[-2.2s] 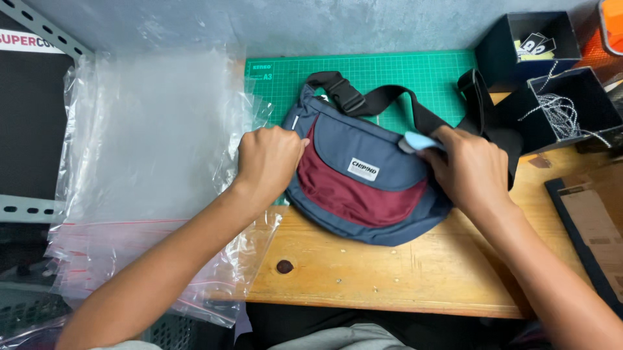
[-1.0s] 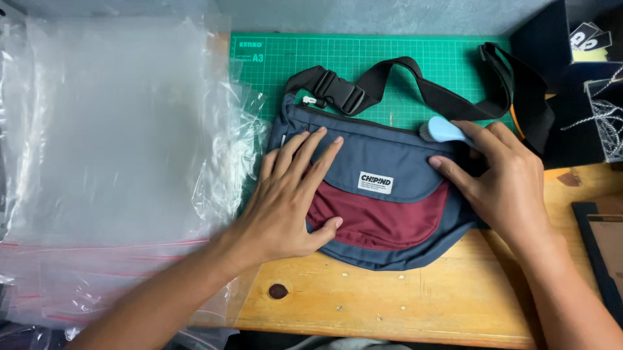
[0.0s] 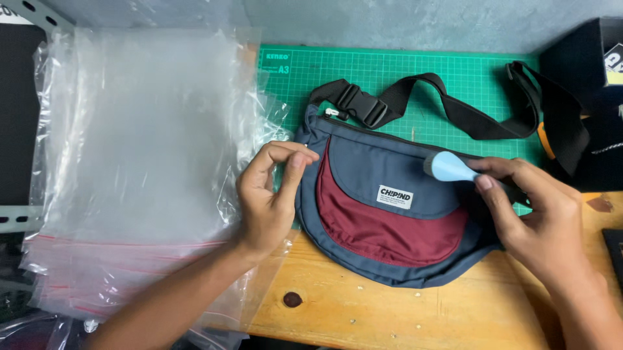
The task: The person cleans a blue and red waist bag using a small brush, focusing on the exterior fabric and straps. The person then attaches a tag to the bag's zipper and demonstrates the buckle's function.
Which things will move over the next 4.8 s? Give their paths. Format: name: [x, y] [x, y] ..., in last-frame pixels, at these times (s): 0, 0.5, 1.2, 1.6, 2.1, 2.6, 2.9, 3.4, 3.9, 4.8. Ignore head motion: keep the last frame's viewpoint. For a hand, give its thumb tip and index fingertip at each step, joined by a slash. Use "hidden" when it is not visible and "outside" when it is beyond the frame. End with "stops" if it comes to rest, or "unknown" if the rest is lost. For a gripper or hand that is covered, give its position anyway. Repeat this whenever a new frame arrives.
small light blue brush: [460, 171] [406, 162] [347, 120] [298, 165] [345, 129] [323, 130] [326, 122] [325, 123] [305, 161] [308, 203]
left hand: [297, 154]/[306, 165] [327, 165]/[307, 112] [330, 175]/[287, 105] [325, 177]/[276, 105] [319, 179]/[322, 144] [324, 194]/[342, 169] [310, 189]/[325, 165] [319, 198]/[326, 170] [324, 200]/[330, 177] [285, 168]/[307, 152]
right hand: [482, 177]/[472, 170] [423, 174]/[414, 156] [365, 126]/[363, 121] [323, 167]/[315, 165] [365, 133]/[364, 125] [342, 131]/[338, 125] [339, 133]/[342, 116] [327, 134]/[332, 136] [320, 161]/[325, 159] [316, 204]/[318, 199]

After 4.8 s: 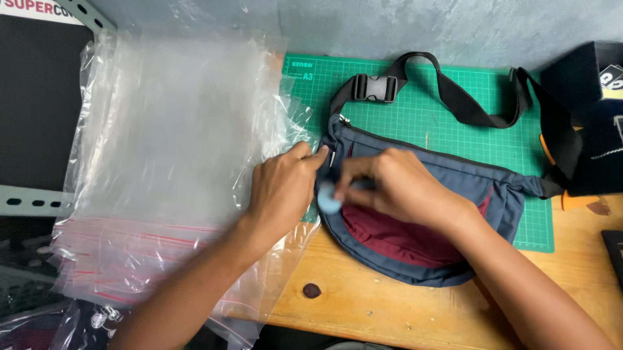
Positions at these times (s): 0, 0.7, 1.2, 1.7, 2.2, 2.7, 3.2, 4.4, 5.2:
blue and red waist bag: [414, 208] [411, 208] [411, 208] [411, 208] [411, 210] [406, 206] [406, 206] [395, 200] [380, 200]
small light blue brush: [335, 196] [364, 158] [386, 129] [444, 115] [491, 75] [486, 90] stops
left hand: [306, 168]/[327, 153] [357, 165]/[368, 150] [406, 113]/[416, 105] [397, 99]/[415, 84] [380, 78]/[376, 64] [473, 187]/[479, 171] [429, 173]/[438, 150] [331, 166]/[318, 122] [485, 155]/[480, 151]
right hand: [337, 200]/[339, 196] [278, 192]/[270, 164] [410, 154]/[399, 137] [459, 132]/[452, 131] [495, 101]/[500, 100] outside [517, 144]/[519, 132] [368, 125]/[363, 124] [499, 149]/[501, 144]

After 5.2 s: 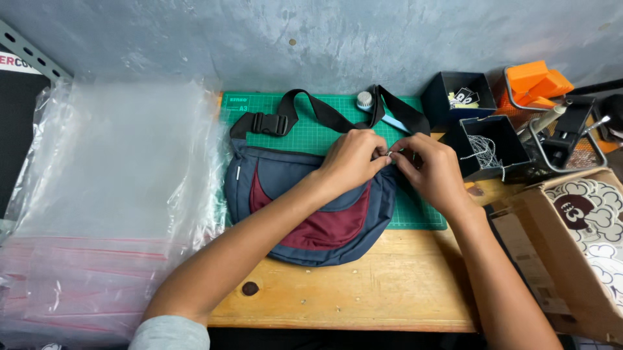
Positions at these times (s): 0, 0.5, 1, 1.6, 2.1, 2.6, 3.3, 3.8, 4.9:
silver ball chain: hidden [391, 153] [386, 159] [381, 163] [382, 154] [391, 158] [404, 166] [400, 168] [401, 152]
skull and crossbones tag: hidden hidden hidden hidden hidden hidden hidden outside [415, 179]
left hand: [387, 160]/[384, 157] [378, 156]/[380, 150] [378, 159]/[383, 152] [372, 162]/[382, 156] [367, 139]/[370, 129] [387, 170]/[402, 150] [397, 166]/[401, 165] [396, 162]/[402, 161] [389, 149]/[391, 145]
right hand: [395, 154]/[394, 150] [396, 150]/[394, 144] [388, 163]/[390, 135] [385, 165]/[387, 138] [393, 159]/[390, 146] [397, 159]/[399, 157] [599, 220]/outside outside [421, 166]/[409, 147]

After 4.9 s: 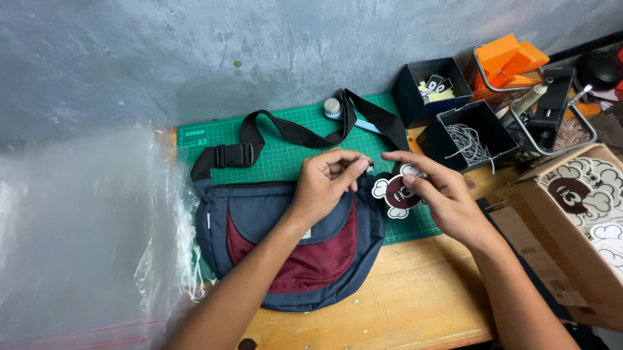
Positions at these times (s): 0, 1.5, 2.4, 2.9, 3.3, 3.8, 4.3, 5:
silver ball chain: [380, 163] [375, 174] [376, 174] [362, 179] [357, 177] [357, 173] [367, 178] [375, 173]
skull and crossbones tag: [400, 192] [390, 191] [391, 192] [394, 192] [392, 194] [383, 194] [380, 204] [381, 203]
left hand: [366, 162]/[368, 157] [371, 168]/[371, 164] [372, 172]/[374, 167] [379, 184]/[377, 176] [376, 179]/[372, 178] [366, 173]/[364, 176] [365, 171]/[364, 177] [361, 163]/[373, 155]
right hand: [404, 176]/[387, 157] [387, 185]/[386, 165] [384, 184]/[386, 165] [383, 183]/[389, 156] [373, 187]/[380, 160] [387, 184]/[386, 159] [376, 186]/[376, 161] [384, 171]/[388, 167]

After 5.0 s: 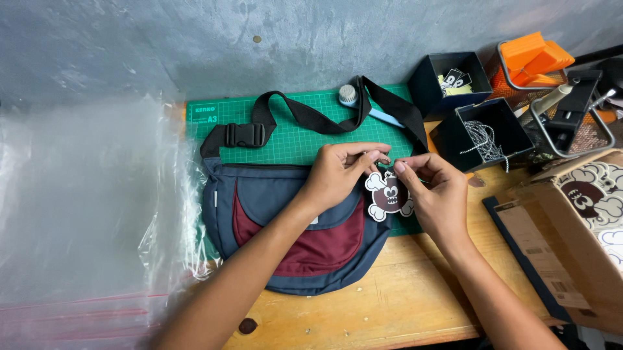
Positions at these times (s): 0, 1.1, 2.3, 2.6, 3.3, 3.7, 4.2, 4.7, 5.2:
skull and crossbones tag: [390, 194] [367, 205] [368, 197] [366, 200] [372, 189] [370, 185] [369, 187] [370, 189] [370, 183]
left hand: [374, 152]/[387, 146] [377, 155]/[403, 123] [390, 166]/[388, 176] [391, 168]/[394, 163] [382, 173]/[377, 173] [379, 160]/[383, 152] [379, 162]/[386, 164] [377, 158]/[379, 167] [376, 157]/[375, 162]
right hand: [396, 163]/[401, 160] [383, 170]/[385, 164] [395, 167]/[392, 159] [399, 163]/[398, 163] [387, 161]/[391, 165] [391, 160]/[391, 163] [388, 163]/[389, 162] [391, 164]/[393, 164] [385, 165]/[388, 165]

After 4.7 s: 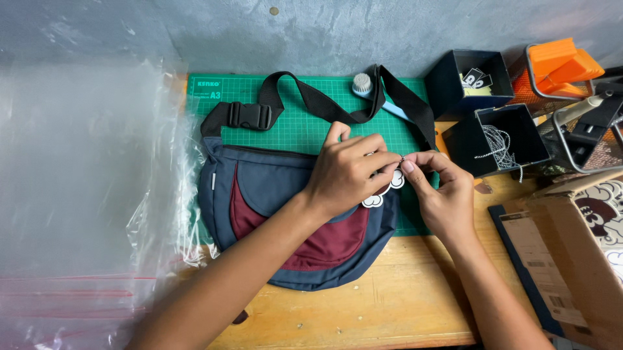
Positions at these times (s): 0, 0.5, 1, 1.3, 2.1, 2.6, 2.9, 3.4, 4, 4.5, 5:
silver ball chain: [402, 158] [394, 160] [397, 159] [401, 159] [408, 160] [418, 161] [411, 163] [424, 183] stops
skull and crossbones tag: [381, 187] [381, 181] [382, 175] [382, 174] [379, 181] [378, 179] [377, 180] [374, 174] stops
left hand: [392, 155]/[393, 165] [392, 154]/[390, 160] [393, 156]/[392, 153] [394, 157]/[396, 153] [398, 159]/[404, 158] [400, 162]/[402, 162] [396, 161]/[398, 161] [446, 108]/[447, 99] outside [287, 106]/[284, 74] [262, 101]/[270, 78]
right hand: [402, 162]/[404, 163] [398, 163]/[400, 163] [400, 162]/[402, 161] [403, 161]/[405, 160] [401, 166]/[403, 145] [418, 159]/[418, 159] [421, 159]/[424, 159] [331, 240]/[322, 204] [331, 236]/[328, 207] [348, 203]/[343, 181] [363, 113]/[363, 105]

